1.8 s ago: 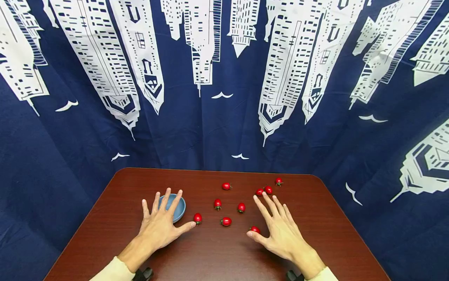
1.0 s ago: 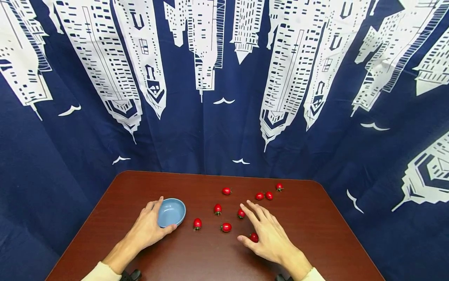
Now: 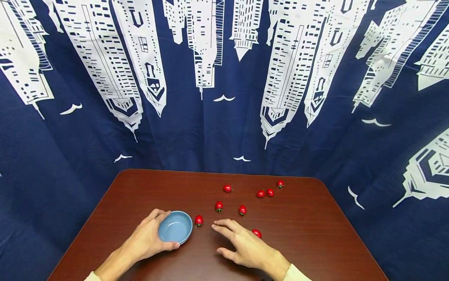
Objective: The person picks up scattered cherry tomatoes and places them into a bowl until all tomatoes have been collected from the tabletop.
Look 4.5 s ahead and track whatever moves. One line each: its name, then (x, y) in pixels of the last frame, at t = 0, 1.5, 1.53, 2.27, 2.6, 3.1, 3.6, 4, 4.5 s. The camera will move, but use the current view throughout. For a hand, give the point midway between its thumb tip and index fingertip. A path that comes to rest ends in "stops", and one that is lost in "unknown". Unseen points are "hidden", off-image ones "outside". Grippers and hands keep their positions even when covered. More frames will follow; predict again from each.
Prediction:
red cherry tomato: (199, 221) (199, 221) (199, 221) (200, 222) (202, 222) (201, 222) (200, 215) (193, 216) (181, 218)
right hand: (219, 238) (203, 223) (203, 223) (202, 225) (203, 224) (201, 224) (202, 217) (194, 218) (182, 222)

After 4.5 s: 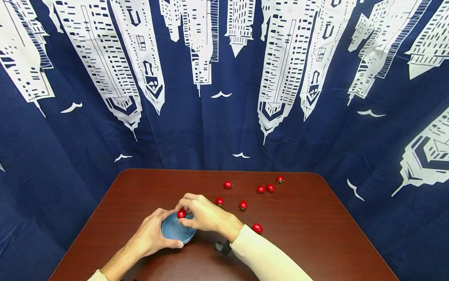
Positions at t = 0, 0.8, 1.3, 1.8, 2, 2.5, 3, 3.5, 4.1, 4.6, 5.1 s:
red cherry tomato: (181, 214) (177, 224) stops
right hand: (183, 217) (177, 221) (186, 219) (209, 218) (219, 218) (237, 223) (250, 229) (255, 230) (256, 230) (253, 230) (250, 229)

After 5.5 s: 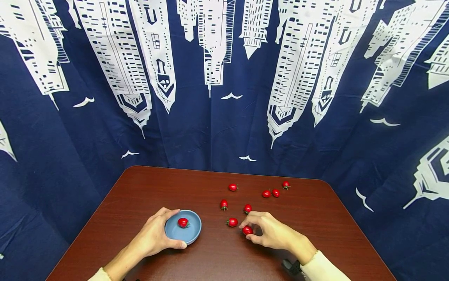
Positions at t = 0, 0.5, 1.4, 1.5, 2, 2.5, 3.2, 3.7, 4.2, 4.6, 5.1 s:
red cherry tomato: (248, 231) (233, 229) (207, 227) (204, 227) (195, 223) (193, 222) (186, 237) stops
right hand: (248, 232) (234, 231) (208, 230) (205, 230) (197, 227) (194, 226) (195, 224) (201, 223) (215, 223) (229, 221) (244, 221)

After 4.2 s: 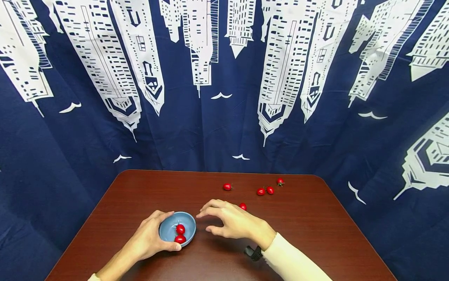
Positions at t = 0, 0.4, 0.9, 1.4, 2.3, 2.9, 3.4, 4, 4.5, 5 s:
red cherry tomato: (243, 207) (243, 207) (243, 207) (243, 207) (242, 210) (243, 209) (238, 210) (222, 212) (209, 216) (197, 221)
right hand: (207, 223) (222, 220) (238, 220) (245, 213) (245, 211) (244, 211) (239, 212) (225, 213) (211, 217) (200, 222)

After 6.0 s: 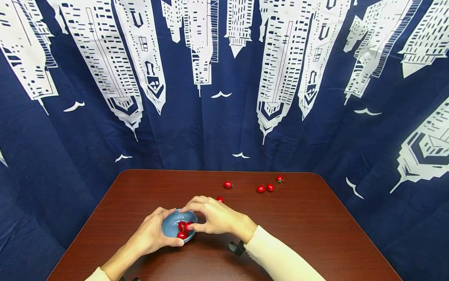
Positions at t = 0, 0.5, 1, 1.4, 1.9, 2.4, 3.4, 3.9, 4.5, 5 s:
red cherry tomato: (228, 218) (228, 218) (228, 218) (228, 218) (228, 218) (228, 218) (225, 219) (221, 217) (215, 215) (206, 215)
right hand: (190, 221) (194, 218) (204, 218) (217, 217) (227, 221) (227, 220) (225, 221) (222, 219) (215, 216) (205, 215)

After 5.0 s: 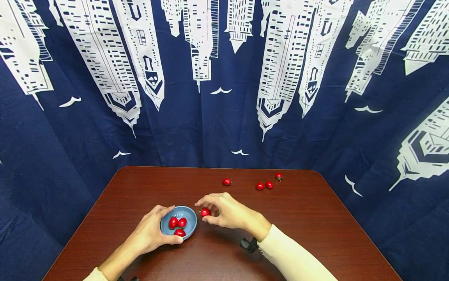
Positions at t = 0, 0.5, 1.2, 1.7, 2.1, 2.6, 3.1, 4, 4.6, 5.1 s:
red cherry tomato: (206, 212) (197, 213) (189, 214) (188, 226) stops
right hand: (205, 213) (198, 214) (190, 215) (186, 217) (188, 218) (194, 215) (201, 212) (215, 205) (218, 201) (221, 202)

